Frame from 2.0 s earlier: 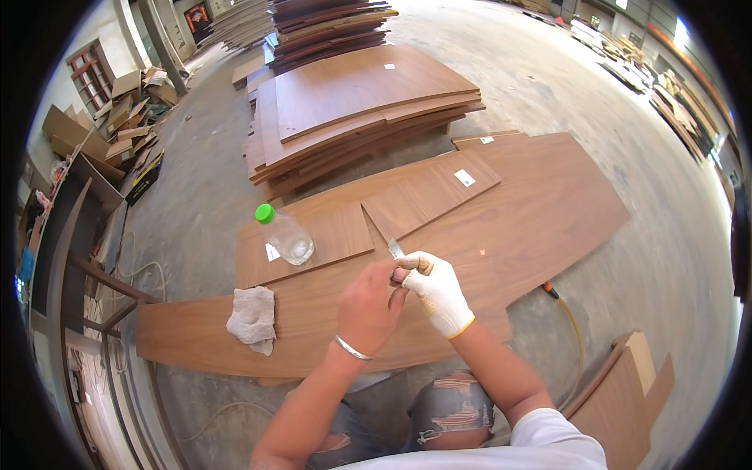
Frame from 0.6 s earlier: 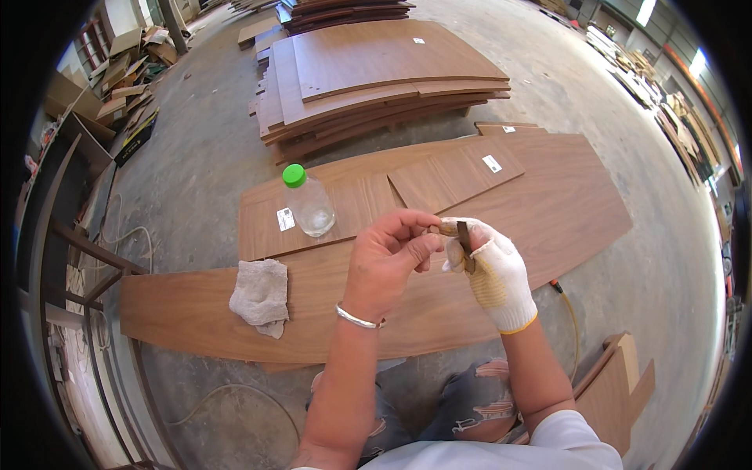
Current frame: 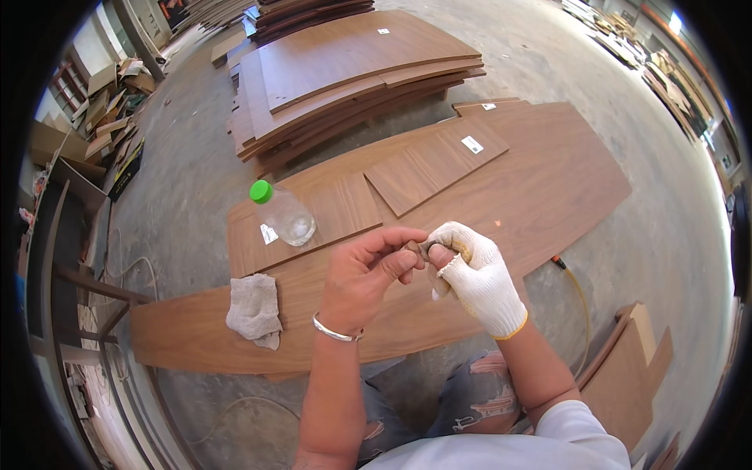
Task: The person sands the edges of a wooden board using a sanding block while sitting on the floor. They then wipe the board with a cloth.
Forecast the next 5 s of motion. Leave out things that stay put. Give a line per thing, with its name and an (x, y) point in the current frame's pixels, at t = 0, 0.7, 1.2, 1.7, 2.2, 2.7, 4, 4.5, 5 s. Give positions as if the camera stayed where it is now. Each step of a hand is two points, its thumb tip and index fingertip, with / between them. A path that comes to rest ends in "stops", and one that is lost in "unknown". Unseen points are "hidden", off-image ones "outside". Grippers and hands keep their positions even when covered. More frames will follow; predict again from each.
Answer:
thin metal scraper blade: (425, 248) (431, 252) (431, 258) (427, 260) (423, 265) hidden (499, 228) (496, 231) (499, 234)
small brown wax filler stick: (414, 248) (420, 253) (419, 260) (414, 264) (413, 269) (423, 268) (459, 246) (479, 199) hidden
left hand: (415, 255)/(421, 236) (426, 261)/(427, 245) (426, 270)/(423, 252) (424, 274)/(417, 256) (431, 277)/(419, 265) (425, 269)/(426, 259) (462, 249)/(464, 241) (485, 197)/(484, 199) (481, 191)/(482, 194)
right hand: (431, 248)/(425, 252) (432, 254)/(434, 265) (431, 262)/(438, 274) (434, 272)/(432, 270) (425, 265)/(429, 284) (449, 263)/(449, 279) (504, 230)/(503, 224) stops

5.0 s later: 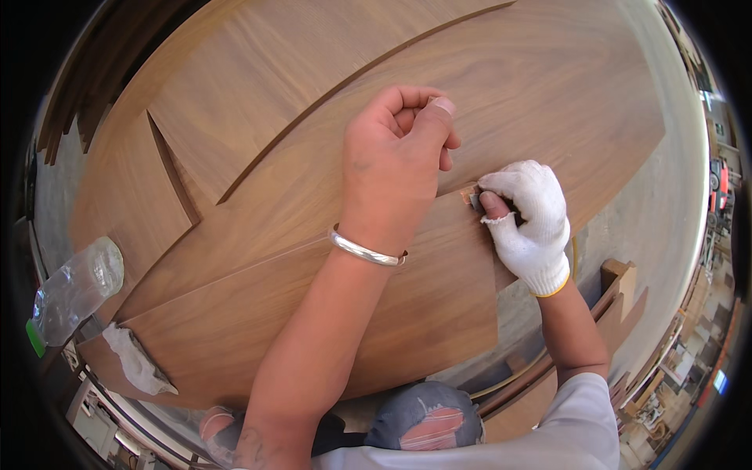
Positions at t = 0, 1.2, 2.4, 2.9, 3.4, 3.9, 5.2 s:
thin metal scraper blade: (476, 201) hidden (482, 199) (481, 200) (486, 199) stops
left hand: (443, 100)/(445, 103) (473, 122)/(472, 131) (465, 115)/(461, 116) (473, 116)/(471, 119) (480, 114)/(478, 122) (473, 109)/(471, 117) unknown
right hand: (487, 199)/(487, 188) (486, 214)/(498, 203) (490, 199)/(496, 195) (493, 200)/(497, 191) (494, 192)/(500, 181) (501, 196)/(500, 194) (497, 198)/(503, 205)

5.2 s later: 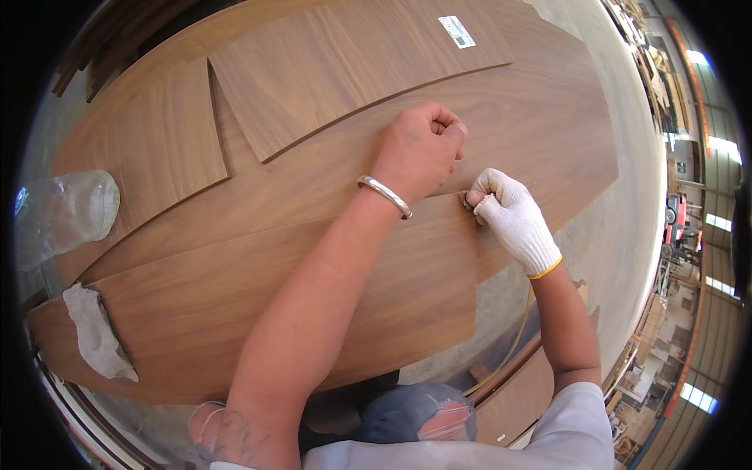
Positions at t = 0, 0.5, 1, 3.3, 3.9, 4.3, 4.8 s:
thin metal scraper blade: (466, 200) (469, 203) (466, 199) hidden (489, 178) (486, 165) (467, 158)
right hand: (473, 196)/(477, 203) (469, 196)/(480, 207) (467, 194)/(479, 203) (458, 207)/(468, 216) (496, 179)/(488, 187) (485, 172)/(478, 166) (474, 157)/(463, 168)

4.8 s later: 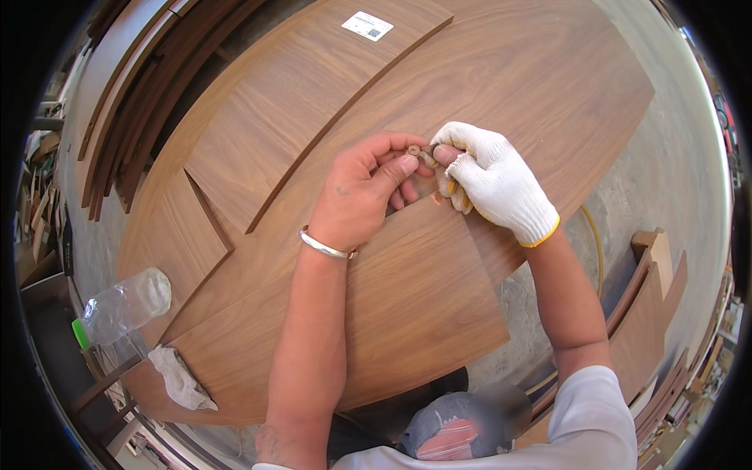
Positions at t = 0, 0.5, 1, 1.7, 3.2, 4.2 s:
thin metal scraper blade: (431, 152) (427, 157) (427, 159) (427, 164) (465, 183) (478, 159)
small brown wax filler stick: (415, 152) (412, 158) (416, 163) (416, 170) (404, 149) (426, 173)
left hand: (411, 158)/(424, 148) (413, 164)/(422, 156) (421, 172)/(421, 164) (430, 182)/(417, 169) (411, 155)/(411, 152) (431, 186)/(432, 171)
right hand: (437, 148)/(435, 163) (432, 156)/(439, 170) (429, 159)/(436, 172) (433, 169)/(438, 187) (473, 192)/(472, 184) (441, 171)/(444, 176)

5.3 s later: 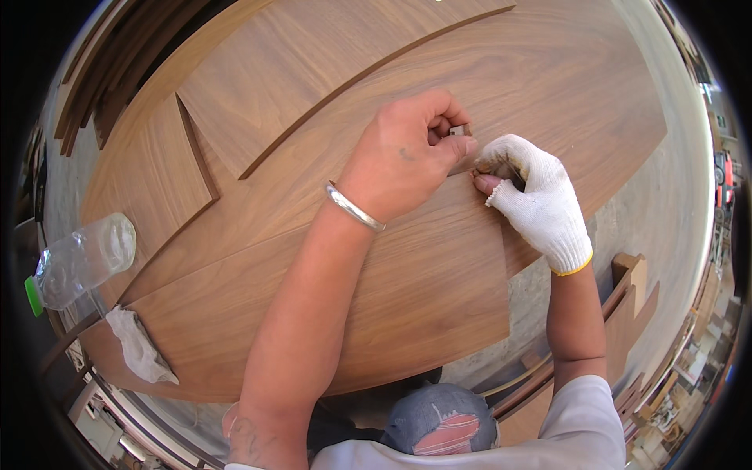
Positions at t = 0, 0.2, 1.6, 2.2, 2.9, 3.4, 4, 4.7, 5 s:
right hand: (484, 180)/(487, 168) (485, 182)/(488, 167) (487, 176)/(507, 177) (481, 174)/(500, 175) (483, 173)/(495, 183) (491, 166)/(506, 180) (480, 173)/(503, 179) (495, 182)/(506, 199) (510, 183)/(514, 195)

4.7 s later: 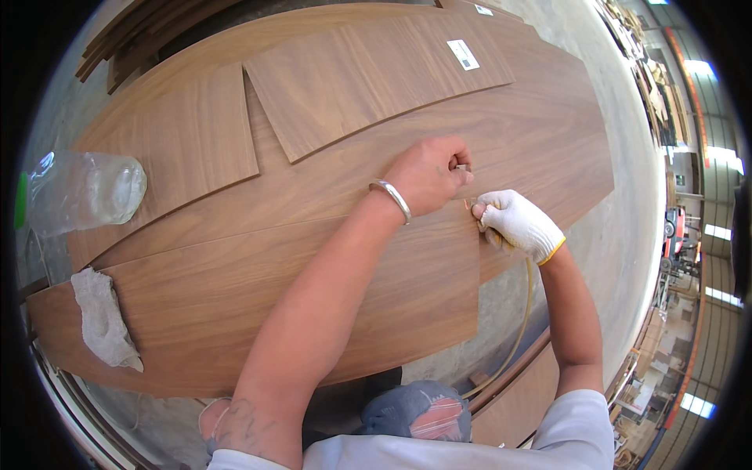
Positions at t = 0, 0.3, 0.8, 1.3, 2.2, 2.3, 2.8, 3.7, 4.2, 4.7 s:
thin metal scraper blade: (474, 206) (473, 205) (472, 205) (471, 204) (469, 202) (468, 204) (471, 200) (478, 192) (475, 196) (507, 195)
small brown wax filler stick: (462, 167) (464, 166) (464, 167) (465, 167) (459, 167) (458, 166) (457, 166) (455, 167) (456, 171) (466, 186)
left hand: (468, 176)/(459, 170) (469, 175)/(460, 169) (470, 176)/(461, 170) (469, 174)/(460, 169) (465, 175)/(457, 171) (465, 175)/(457, 171) (460, 176)/(455, 170) (460, 175)/(454, 170) (460, 179)/(453, 174) (470, 197)/(465, 191)
right hand: (473, 212)/(480, 226) (485, 214)/(488, 223) (476, 202)/(482, 214) (474, 200)/(482, 210) (473, 198)/(480, 211) (472, 199)/(482, 211) (467, 198)/(476, 207) (485, 192)/(484, 200) (486, 200)/(484, 202) (510, 184)/(496, 200)

